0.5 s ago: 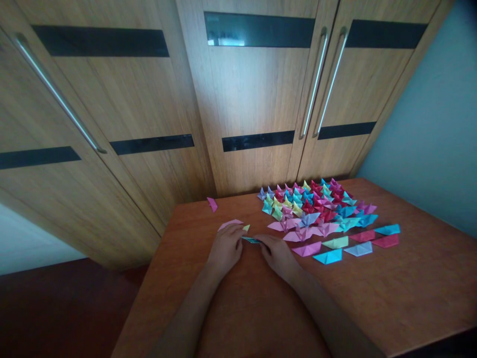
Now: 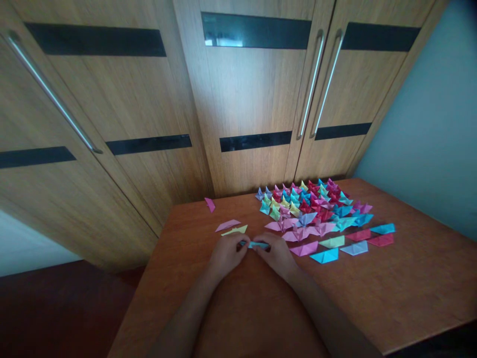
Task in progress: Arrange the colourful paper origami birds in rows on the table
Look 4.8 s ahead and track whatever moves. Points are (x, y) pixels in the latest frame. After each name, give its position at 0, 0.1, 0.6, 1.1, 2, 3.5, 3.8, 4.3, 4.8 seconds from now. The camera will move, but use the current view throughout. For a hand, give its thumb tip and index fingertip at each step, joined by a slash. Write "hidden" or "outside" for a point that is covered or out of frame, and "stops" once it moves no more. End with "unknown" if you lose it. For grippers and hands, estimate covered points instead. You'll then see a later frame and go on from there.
light blue folded paper origami: (255, 245) (255, 246) (252, 247) (255, 242) (271, 253) (325, 273) stops
yellow folded paper origami: (236, 231) (236, 231) (236, 231) (236, 231) (236, 231) (236, 231) (238, 234) (239, 241) (275, 260)
left hand: (245, 246)/(252, 246) (247, 248)/(253, 248) (248, 246)/(252, 249) (253, 244)/(252, 244) (265, 251)/(267, 254) (289, 265)/(290, 247) (232, 233)/(234, 227) (230, 239)/(233, 238) (272, 258)/(269, 257)
right hand: (257, 246)/(252, 244) (256, 246)/(252, 247) (255, 245)/(251, 246) (259, 238)/(260, 244) (278, 247)/(276, 254) (337, 261)/(333, 253) (282, 260)/(273, 256) (271, 266)/(262, 265) (274, 256)/(274, 250)

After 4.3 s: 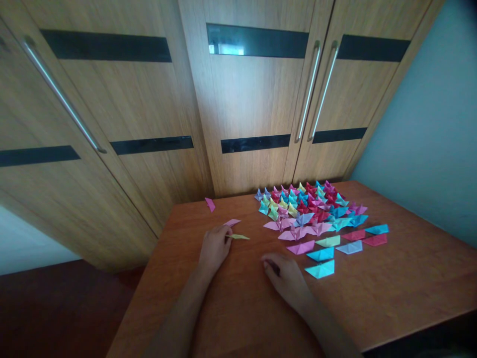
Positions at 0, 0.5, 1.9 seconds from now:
yellow folded paper origami: (238, 237) (269, 251) (354, 260)
left hand: (230, 237)/(233, 237) (270, 255)/(267, 254) (398, 322)/(368, 274)
right hand: (269, 263)/(260, 262) (272, 253)/(271, 248) (365, 258)/(367, 258)

